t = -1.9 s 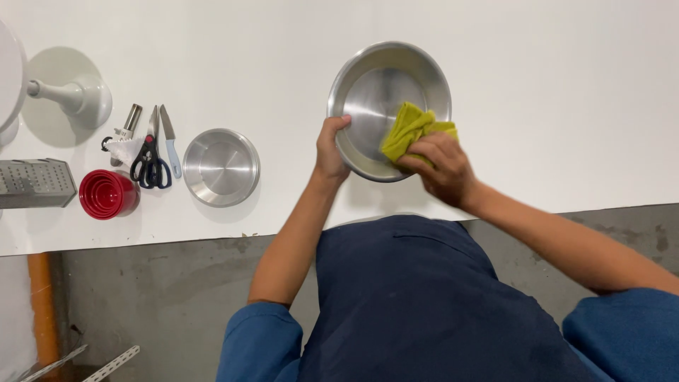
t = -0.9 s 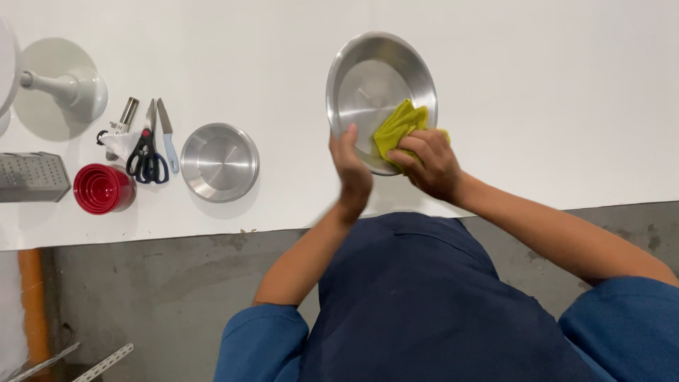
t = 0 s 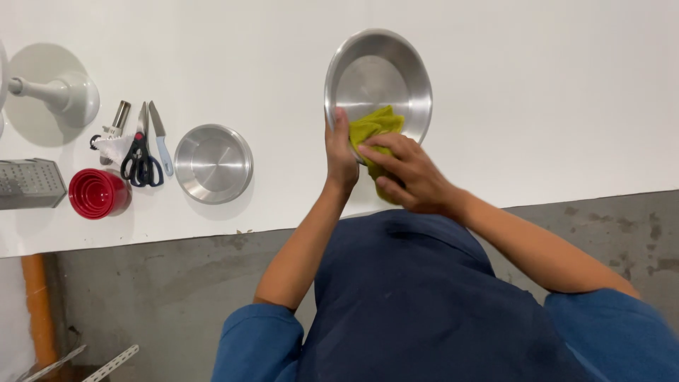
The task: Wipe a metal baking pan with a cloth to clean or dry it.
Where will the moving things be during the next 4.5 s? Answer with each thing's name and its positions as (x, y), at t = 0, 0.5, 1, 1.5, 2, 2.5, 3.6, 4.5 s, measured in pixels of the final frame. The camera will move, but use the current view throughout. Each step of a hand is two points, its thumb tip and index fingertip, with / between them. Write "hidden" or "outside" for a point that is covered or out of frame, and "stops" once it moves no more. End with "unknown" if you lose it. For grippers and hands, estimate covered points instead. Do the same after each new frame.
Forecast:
round metal baking pan: (378, 98) (386, 97) (369, 98) (377, 105) (393, 108) (374, 106) (410, 139) (391, 121)
yellow-green cloth: (377, 138) (379, 120) (381, 177) (398, 115) (381, 156) (397, 132) (450, 173) (415, 119)
left hand: (338, 109)/(352, 95) (346, 107)/(355, 88) (331, 107)/(345, 93) (340, 112)/(349, 96) (338, 110)/(369, 107) (332, 104)/(345, 91) (356, 110)/(355, 133) (361, 97)/(375, 125)
right hand: (379, 176)/(365, 148) (361, 126)/(350, 104) (378, 151)/(369, 142) (397, 82)/(389, 67) (362, 125)/(355, 122) (407, 118)/(397, 93) (482, 132)/(441, 126) (434, 116)/(423, 96)

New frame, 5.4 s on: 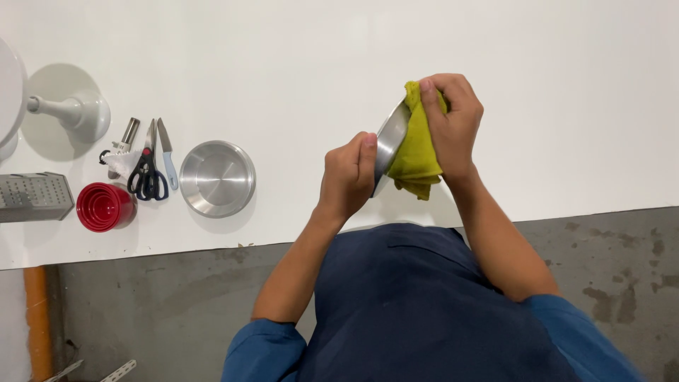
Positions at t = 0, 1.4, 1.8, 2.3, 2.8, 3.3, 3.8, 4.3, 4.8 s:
round metal baking pan: (395, 141) (401, 134) (407, 137) (415, 131) (423, 144) (413, 134) (424, 139) (398, 143) (402, 141)
yellow-green cloth: (418, 143) (414, 146) (412, 156) (407, 160) (444, 154) (407, 163) (442, 148) (418, 140) (415, 155)
left hand: (371, 134)/(372, 155) (386, 126)/(384, 146) (387, 128)/(387, 146) (390, 128)/(389, 147) (399, 170)/(397, 183) (396, 144)/(391, 163) (405, 179)/(397, 189) (383, 137)/(384, 157) (384, 150)/(386, 162)
right hand: (418, 88)/(419, 91) (416, 98)/(428, 98) (404, 119)/(414, 122) (403, 125)/(412, 129) (458, 82)/(454, 93) (413, 143)/(418, 146) (454, 89)/(455, 89) (419, 116)/(420, 105) (421, 112)/(422, 112)

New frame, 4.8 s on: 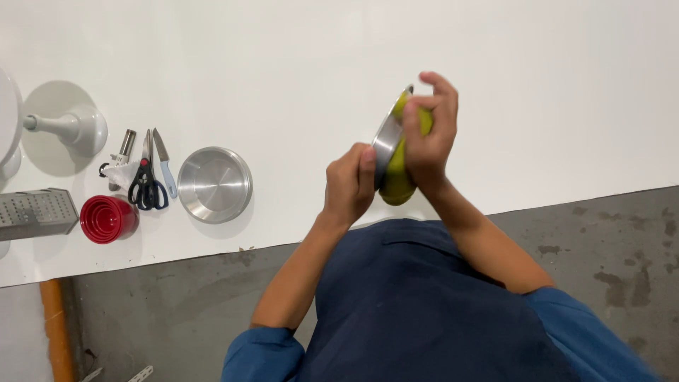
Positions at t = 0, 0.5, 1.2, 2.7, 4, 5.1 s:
round metal baking pan: (389, 138) (418, 131) (412, 143) (407, 135) (389, 142) (387, 133)
yellow-green cloth: (403, 152) (421, 178) (425, 161) (414, 168) (414, 154) (395, 145)
left hand: (371, 149)/(375, 160) (406, 170)/(400, 175) (386, 175)/(389, 180) (381, 163)/(387, 170) (355, 195)/(368, 195) (361, 142)/(368, 155)
right hand: (406, 108)/(408, 108) (442, 93)/(434, 100) (446, 92)/(439, 97) (432, 86)/(425, 98) (427, 103)/(419, 104) (377, 140)/(383, 136)

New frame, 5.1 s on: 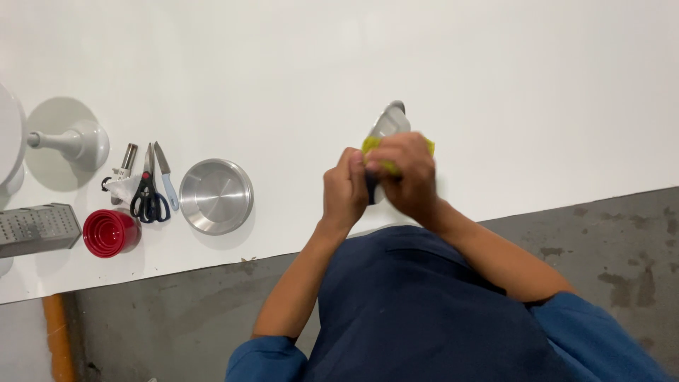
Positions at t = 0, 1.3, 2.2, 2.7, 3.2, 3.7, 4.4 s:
round metal baking pan: (384, 143) (375, 151) (386, 147) (360, 127) (363, 137) (364, 142) (372, 150)
yellow-green cloth: (393, 155) (403, 168) (400, 156) (370, 153) (383, 152) (393, 157) (386, 159)
left hand: (359, 153)/(367, 165) (342, 163)/(357, 174) (358, 153)/(373, 165) (308, 138)/(339, 147) (316, 137)/(344, 148) (326, 130)/(349, 146) (334, 137)/(354, 148)
right hand: (375, 151)/(380, 147) (412, 109)/(407, 117) (402, 120)/(403, 105) (370, 153)/(366, 122) (383, 150)/(383, 117) (395, 134)/(400, 102) (374, 162)/(369, 133)

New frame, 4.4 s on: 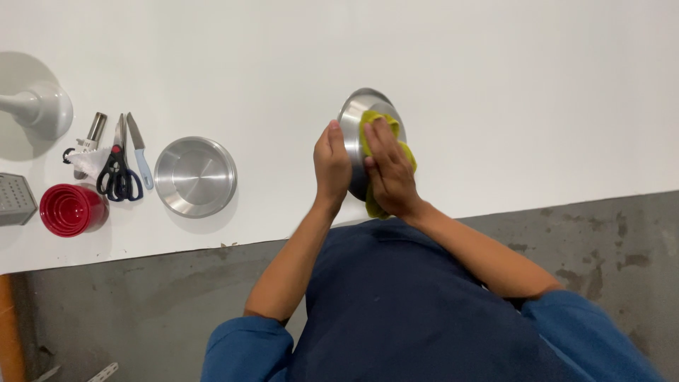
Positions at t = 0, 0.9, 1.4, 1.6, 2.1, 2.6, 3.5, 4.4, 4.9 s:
round metal baking pan: (370, 143) (380, 127) (373, 136) (382, 141) (387, 142) (386, 136) (389, 163) (411, 201) (401, 161)
yellow-green cloth: (384, 154) (416, 190) (443, 178) (476, 115) (394, 173) (357, 141) (377, 168) (433, 204) (379, 166)
left hand: (332, 126)/(352, 140) (413, 186)/(387, 171) (334, 148)/(340, 134) (344, 150)/(351, 134) (339, 142)/(360, 132) (346, 137)/(350, 115) (343, 154)/(355, 138) (356, 179)/(376, 166) (357, 155)/(364, 130)
right hand: (372, 156)/(369, 126) (438, 130)/(422, 126) (463, 135)/(458, 129) (497, 109)/(515, 85) (398, 205)/(374, 164) (361, 157)/(349, 142) (384, 187)/(377, 163) (426, 153)/(420, 122) (375, 191)/(367, 168)

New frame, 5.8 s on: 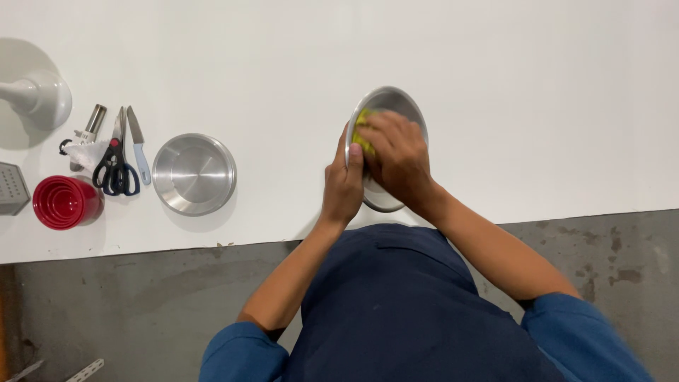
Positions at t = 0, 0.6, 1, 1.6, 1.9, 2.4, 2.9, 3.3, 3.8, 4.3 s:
round metal baking pan: (387, 149) (385, 148) (371, 148) (388, 127) (401, 159) (391, 172) (399, 147) (394, 147) (396, 137) (357, 116)
yellow-green cloth: (366, 132) (374, 174) (399, 125) (428, 172) (454, 212) (458, 117) (401, 143) (396, 139) (411, 155) (379, 166)
left hand: (354, 145)/(350, 120) (349, 142)/(355, 124) (343, 145)/(339, 120) (339, 114)/(341, 97) (331, 123)/(348, 142) (339, 135)/(352, 157) (373, 136)/(382, 156) (372, 140)/(383, 155) (371, 158)/(375, 176) (335, 126)/(353, 144)
right hand: (363, 145)/(363, 131) (365, 184)/(366, 170) (392, 143)/(390, 124) (401, 184)/(404, 152) (450, 189)/(424, 159) (478, 102)/(455, 96) (386, 162)/(392, 144) (393, 133)/(400, 124) (427, 110)/(412, 119) (382, 156)/(383, 148)

